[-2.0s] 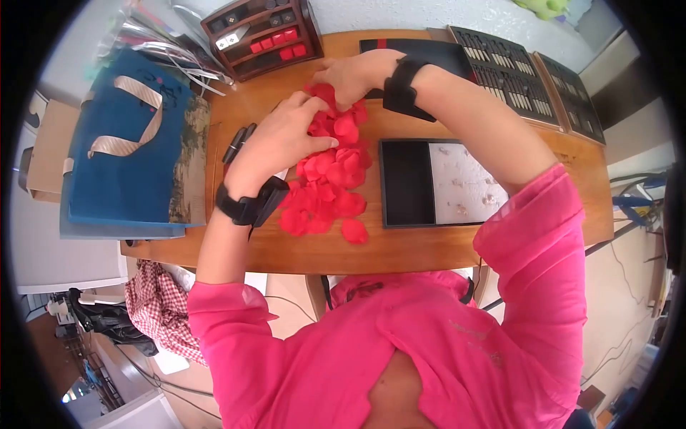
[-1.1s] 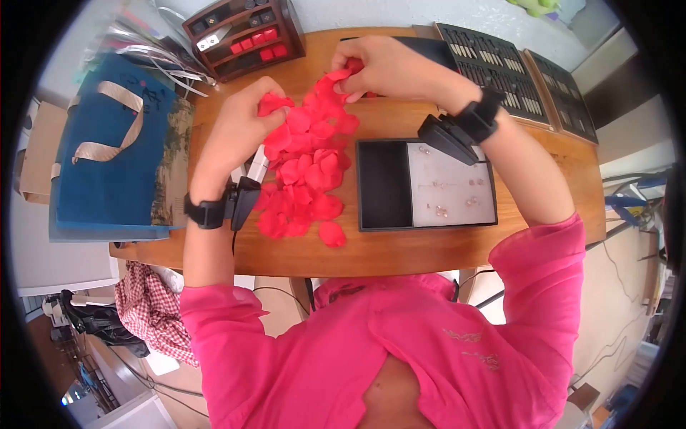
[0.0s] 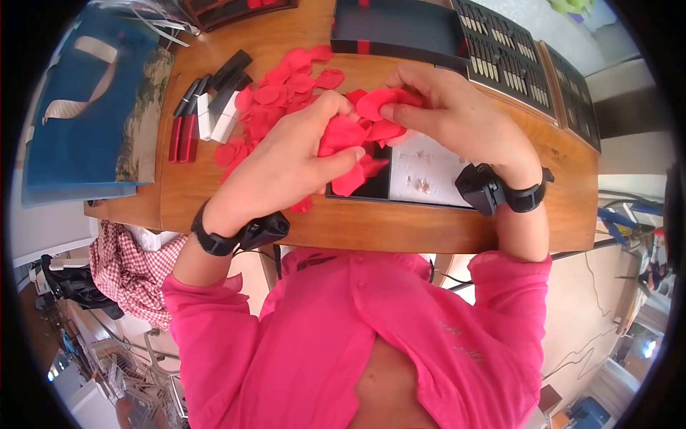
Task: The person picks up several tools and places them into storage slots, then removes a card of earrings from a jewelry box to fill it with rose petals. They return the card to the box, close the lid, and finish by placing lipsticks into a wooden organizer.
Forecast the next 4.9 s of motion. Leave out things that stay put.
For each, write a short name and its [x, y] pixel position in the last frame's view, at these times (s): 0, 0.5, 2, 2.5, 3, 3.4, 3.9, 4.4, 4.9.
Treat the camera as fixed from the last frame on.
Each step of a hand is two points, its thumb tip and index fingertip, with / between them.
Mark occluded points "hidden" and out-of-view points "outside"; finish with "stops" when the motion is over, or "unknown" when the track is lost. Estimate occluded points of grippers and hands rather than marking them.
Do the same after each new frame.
red rose petals: [359, 129] [360, 133] [364, 145] [362, 149] [363, 152] [362, 150] [277, 131] [306, 90] [293, 66]
left hand: [355, 155]/[349, 124] [353, 171]/[352, 123] [358, 190]/[364, 145] [354, 197]/[356, 158] [358, 183]/[366, 126] [350, 181]/[357, 133] [297, 100]/[301, 39] [295, 112]/[301, 63] [284, 69]/[293, 50]
right hand: [391, 110]/[392, 102] [391, 105]/[386, 98] [402, 107]/[390, 90] [400, 129]/[386, 116] [396, 163]/[393, 144] [402, 192]/[395, 166] [364, 83]/[351, 57] [337, 81]/[323, 64] [301, 77]/[304, 77]

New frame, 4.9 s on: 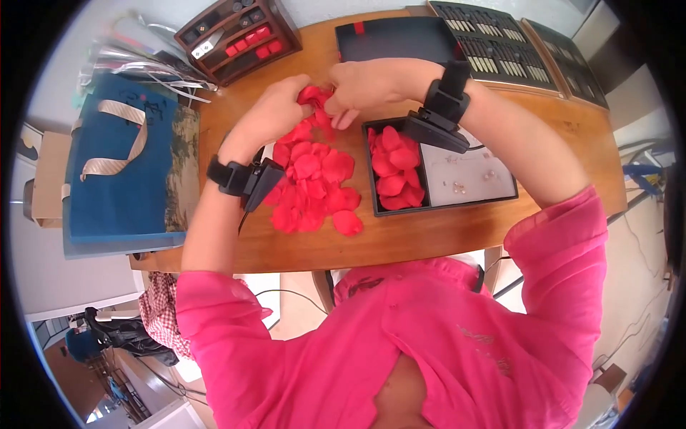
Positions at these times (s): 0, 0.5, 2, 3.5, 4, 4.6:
red rose petals: [316, 105] [363, 103] [392, 150] [400, 159] stops
left hand: [308, 109]/[312, 91] [370, 112]/[371, 91] [388, 108]/[386, 100] [368, 165]/[385, 143] [396, 190]/[386, 152] [397, 220]/[389, 173]
right hand: [326, 113]/[328, 113] [382, 99]/[375, 90] [418, 161]/[423, 138] [429, 173]/[426, 164] [426, 156]/[417, 141] [434, 158]/[419, 141]

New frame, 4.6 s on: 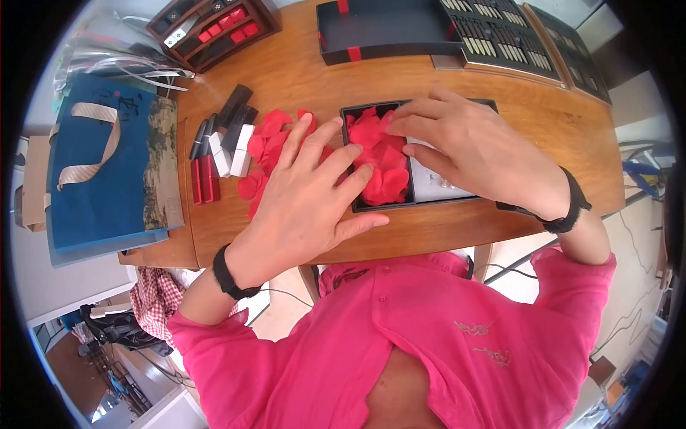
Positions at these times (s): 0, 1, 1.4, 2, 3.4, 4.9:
red rose petals: [378, 156] [269, 181] [264, 189] [280, 173] [331, 153] [378, 154]
left hand: [377, 218]/[368, 166] [236, 204]/[216, 173] [274, 222]/[249, 179] [270, 187]/[265, 176] [302, 122]/[304, 113] [378, 204]/[368, 179]
right hand: [419, 150]/[403, 130] [332, 134]/[314, 111] [287, 173]/[252, 148] [292, 138]/[267, 133] [355, 132]/[388, 141] [425, 174]/[408, 136]

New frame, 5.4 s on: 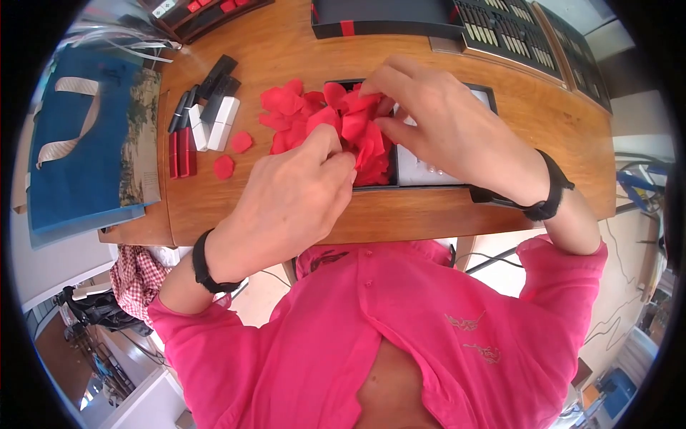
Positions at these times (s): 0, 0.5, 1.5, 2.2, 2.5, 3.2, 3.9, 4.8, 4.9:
red rose petals: [357, 129] [358, 132] [363, 136] [361, 133] [359, 132] [290, 145] [291, 135] [364, 129] [366, 130]
left hand: [350, 181]/[345, 167] [344, 176]/[323, 114] [345, 133]/[352, 110] [329, 91]/[338, 82] [319, 55]/[341, 62] [256, 84]/[263, 65] [286, 133]/[285, 102] [357, 130]/[363, 79] [348, 124]/[356, 74]
right hand: [394, 122]/[380, 100] [411, 157]/[393, 121] [414, 163]/[396, 145] [410, 203]/[400, 179] [386, 197]/[395, 170] [391, 147]/[374, 128] [365, 111]/[367, 95] [409, 117]/[391, 86] [407, 123]/[391, 91]

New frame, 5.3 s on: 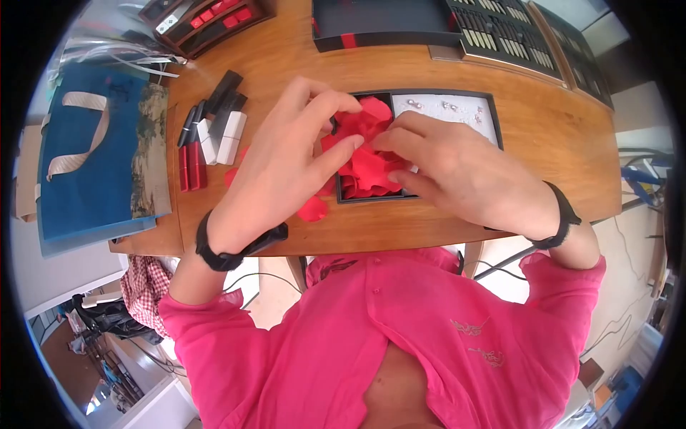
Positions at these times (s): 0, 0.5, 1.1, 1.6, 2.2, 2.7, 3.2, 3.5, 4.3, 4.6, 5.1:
red rose petals: [367, 150] [369, 146] [367, 145] [364, 140] [363, 146] [285, 172] [283, 170] [287, 194] [300, 149] [359, 148] [363, 144]
left hand: [347, 143]/[355, 110] [356, 171]/[358, 117] [342, 195]/[350, 170] [359, 229]/[371, 186] [345, 243]/[358, 197] [259, 189]/[249, 148] [272, 195]/[247, 153] [286, 218]/[256, 171] [287, 150]/[287, 126] [340, 122]/[349, 103] [334, 119]/[338, 95]
right hand: [406, 175]/[385, 146] [411, 163]/[406, 141] [414, 201]/[414, 179] [402, 188]/[402, 162] [390, 144]/[382, 128] [358, 122]/[345, 104] [300, 178]/[279, 128] [321, 199]/[286, 155] [316, 135]/[317, 118] [365, 150]/[370, 125] [404, 139]/[389, 103]

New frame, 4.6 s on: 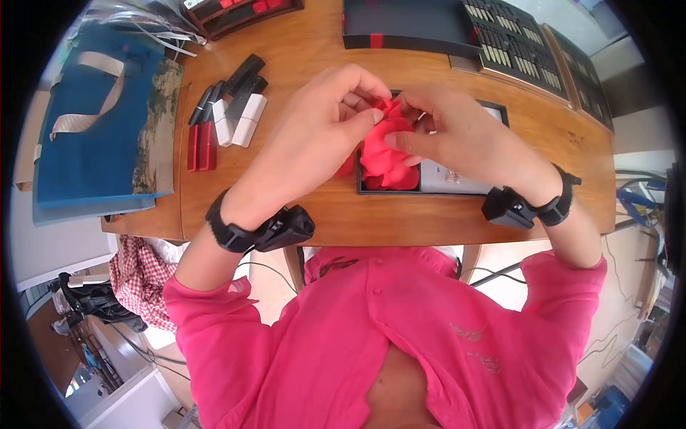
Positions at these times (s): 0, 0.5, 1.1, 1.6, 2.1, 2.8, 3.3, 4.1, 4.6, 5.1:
red rose petals: [386, 142] [390, 139] [400, 141] [396, 140] [394, 138] [386, 143] [382, 142] [397, 137] [388, 141] [388, 141]
left hand: [373, 115]/[381, 98] [364, 111]/[369, 89] [380, 147]/[401, 111] [375, 147]/[383, 123] [355, 132]/[370, 95] [331, 172]/[343, 134] [337, 164]/[346, 140] [388, 130]/[401, 106] [279, 192]/[277, 165] [326, 195]/[330, 177]
right hand: [394, 144]/[397, 122] [431, 138]/[420, 103] [441, 123]/[424, 91] [434, 153]/[427, 135] [435, 188]/[428, 172] [422, 162]/[410, 141] [423, 163]/[418, 142] [450, 142]/[441, 121] [435, 160]/[413, 129] [420, 162]/[401, 129]

